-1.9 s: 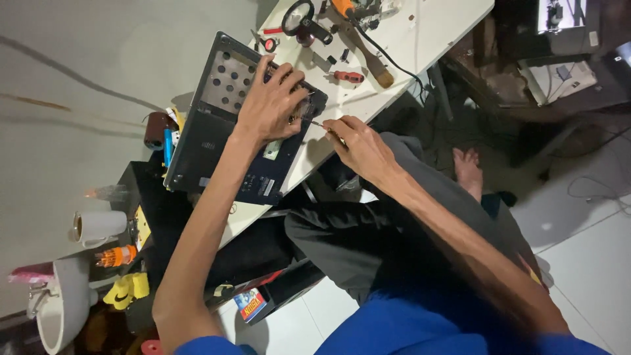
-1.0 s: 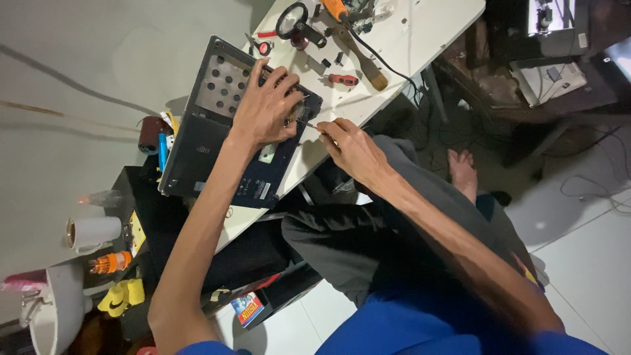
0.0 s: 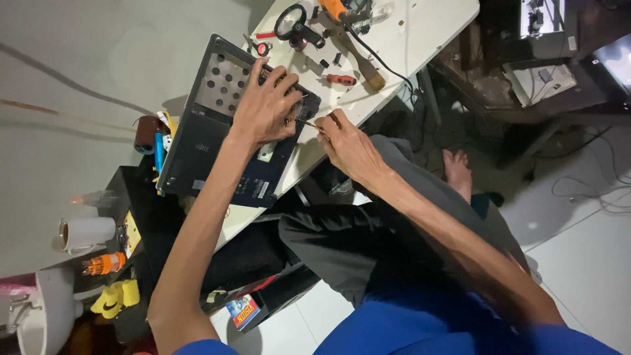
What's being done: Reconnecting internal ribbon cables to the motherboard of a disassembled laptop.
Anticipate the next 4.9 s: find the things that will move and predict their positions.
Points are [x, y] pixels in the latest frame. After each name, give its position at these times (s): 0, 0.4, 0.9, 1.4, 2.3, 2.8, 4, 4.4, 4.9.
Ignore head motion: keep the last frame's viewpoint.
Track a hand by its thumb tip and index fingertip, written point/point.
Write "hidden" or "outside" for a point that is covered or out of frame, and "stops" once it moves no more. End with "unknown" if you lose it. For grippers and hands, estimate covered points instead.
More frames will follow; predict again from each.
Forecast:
right hand: [324, 139]/[319, 123] [319, 133]/[318, 122] [321, 136]/[320, 123] [314, 132]/[323, 126] [315, 134]/[325, 126] [316, 134]/[324, 126] [318, 128]/[329, 122] [321, 129]/[332, 125] [325, 131]/[334, 125]

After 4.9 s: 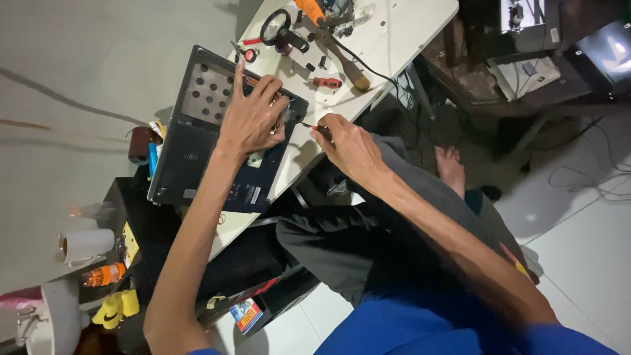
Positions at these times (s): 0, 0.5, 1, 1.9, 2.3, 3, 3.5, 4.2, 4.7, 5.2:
right hand: [316, 135]/[325, 130] [317, 137]/[325, 129] [320, 135]/[320, 125] [324, 133]/[324, 127] [325, 135]/[324, 128] [328, 140]/[326, 128] [325, 138]/[323, 129] [326, 134]/[323, 123] stops

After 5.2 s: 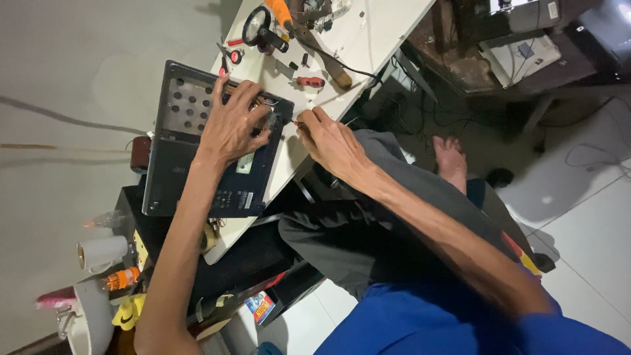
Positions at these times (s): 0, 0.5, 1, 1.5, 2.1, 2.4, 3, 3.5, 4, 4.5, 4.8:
small orange and black screwdriver: [303, 126] [299, 123] [298, 122] [297, 121] [297, 122] [298, 122] [296, 120] [295, 122] [294, 121] stops
right hand: [303, 131]/[302, 122] [299, 129]/[299, 120] [299, 129]/[298, 120] [297, 127]/[295, 119] [295, 127]/[298, 120] [296, 127]/[299, 120] [291, 123]/[305, 124] [295, 131]/[295, 116] [292, 128]/[295, 117] stops

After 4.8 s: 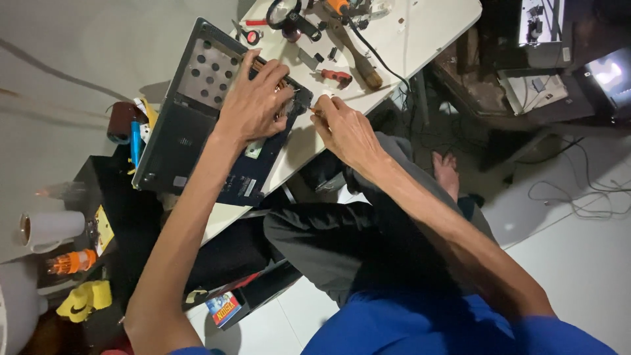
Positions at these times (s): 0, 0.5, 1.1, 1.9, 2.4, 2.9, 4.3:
right hand: [316, 122]/[322, 111] [314, 118]/[320, 112] [316, 118]/[322, 106] [313, 116]/[319, 107] [314, 114]/[320, 102] [307, 111]/[320, 107] [317, 112]/[324, 103]

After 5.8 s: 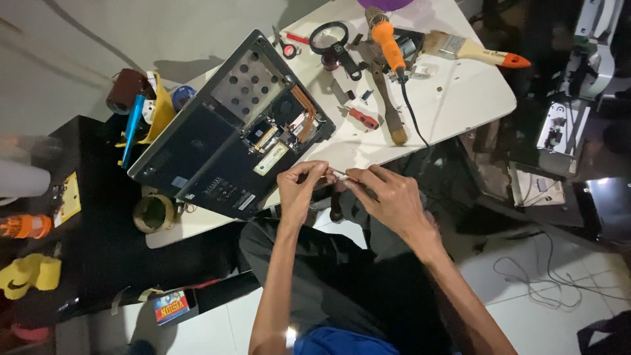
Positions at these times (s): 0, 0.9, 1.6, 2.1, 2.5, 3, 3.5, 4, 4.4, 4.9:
small orange and black screwdriver: [351, 178] [352, 173] [361, 166] [360, 166] [363, 167] [364, 168] [357, 160] [330, 152] [331, 151] [337, 148]
left hand: [328, 165]/[328, 164] [319, 162]/[323, 162] [332, 145]/[335, 144] [336, 146]/[338, 146] [338, 149]/[340, 150] [343, 153]/[346, 149] [298, 150]/[289, 138] [296, 132]/[248, 60] [285, 126]/[287, 59] [279, 131]/[297, 71]
right hand: [350, 178]/[348, 175] [349, 179]/[349, 170] [359, 169]/[355, 159] [360, 167]/[355, 158] [362, 169]/[356, 163] [363, 169]/[357, 163] [353, 166]/[348, 154] [324, 157]/[322, 143] [326, 158]/[324, 142] [331, 156]/[337, 148]

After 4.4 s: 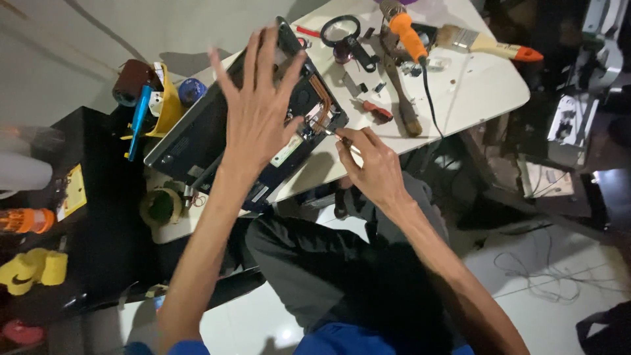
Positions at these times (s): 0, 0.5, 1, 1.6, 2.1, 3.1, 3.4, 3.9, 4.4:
black laptop with open underside: [250, 119] [259, 129] [261, 125] [263, 124] stops
small orange and black screwdriver: [346, 141] [352, 137] [344, 120] [341, 120] [337, 123] [338, 119] stops
left hand: [300, 118]/[301, 50] [294, 123]/[311, 62] [298, 124]/[314, 81] [300, 121]/[318, 84] [298, 122]/[312, 95] [300, 120]/[315, 94] [301, 120]/[317, 91] [305, 118]/[316, 95] [306, 119]/[323, 97]
right hand: [342, 148]/[339, 132] [346, 146]/[352, 138] [325, 140]/[345, 128] [328, 140]/[345, 118] [328, 142]/[345, 115] [322, 139]/[344, 114] [326, 139]/[346, 114] [324, 139]/[345, 123] [323, 140]/[344, 120]

